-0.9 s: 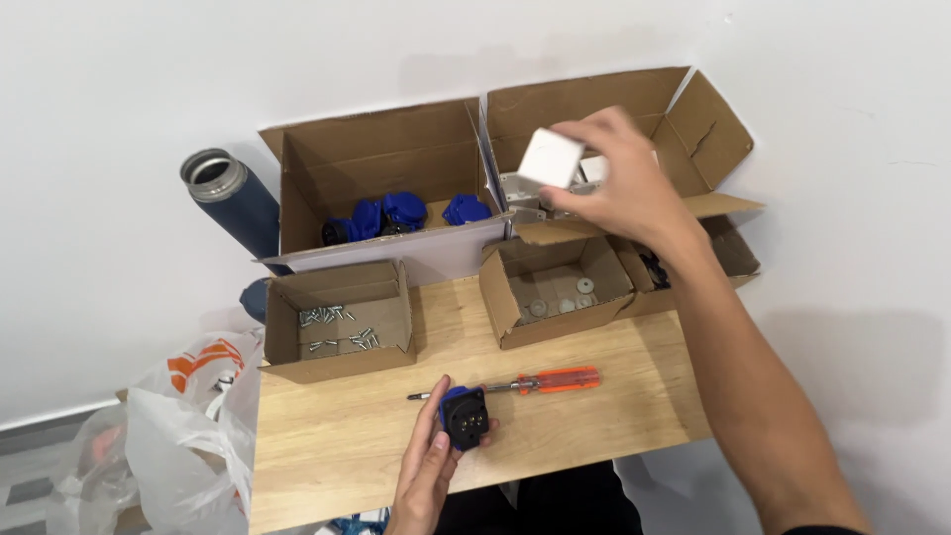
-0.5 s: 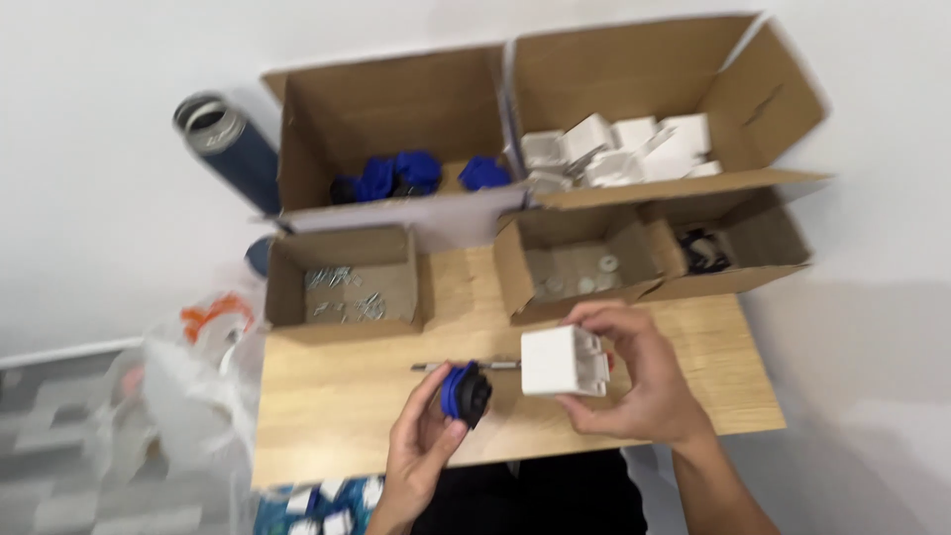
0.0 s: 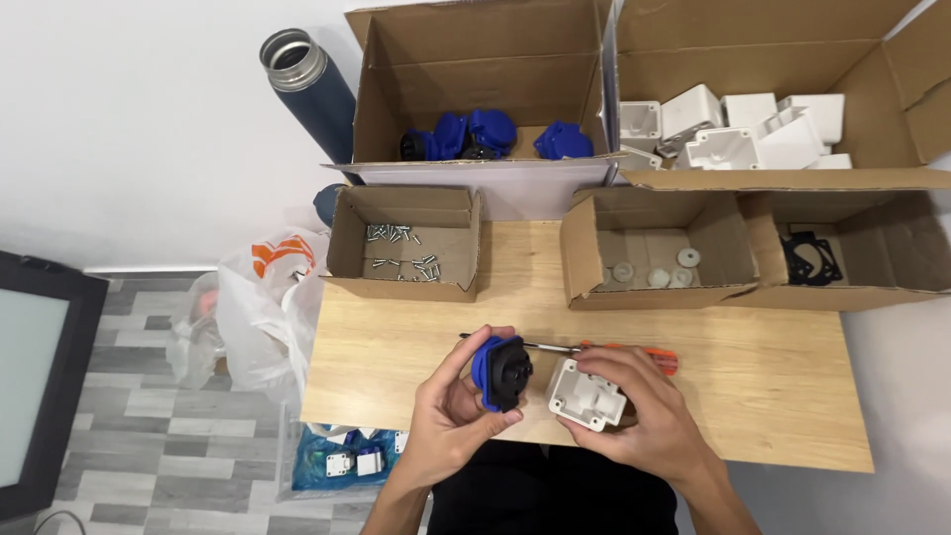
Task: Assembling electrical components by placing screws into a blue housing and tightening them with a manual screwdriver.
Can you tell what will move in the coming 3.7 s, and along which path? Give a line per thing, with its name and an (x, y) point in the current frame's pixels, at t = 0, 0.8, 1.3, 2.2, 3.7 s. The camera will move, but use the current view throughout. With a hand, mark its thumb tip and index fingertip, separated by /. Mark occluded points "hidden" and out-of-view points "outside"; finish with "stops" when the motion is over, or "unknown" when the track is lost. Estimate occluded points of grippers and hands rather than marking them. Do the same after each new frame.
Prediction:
blue socket with black insert: (501, 373) (547, 386) (555, 397) (559, 394) (553, 387)
white square plastic housing: (587, 395) (574, 392) (559, 400) (562, 397) (551, 389)
left hand: (519, 416)/(492, 327) (576, 434)/(545, 350) (575, 438)/(568, 366) (575, 437)/(555, 389) (573, 433)/(554, 375)
right hand: (563, 419)/(579, 365) (560, 438)/(576, 374) (568, 437)/(581, 348) (572, 434)/(585, 351) (663, 273)/(638, 256)

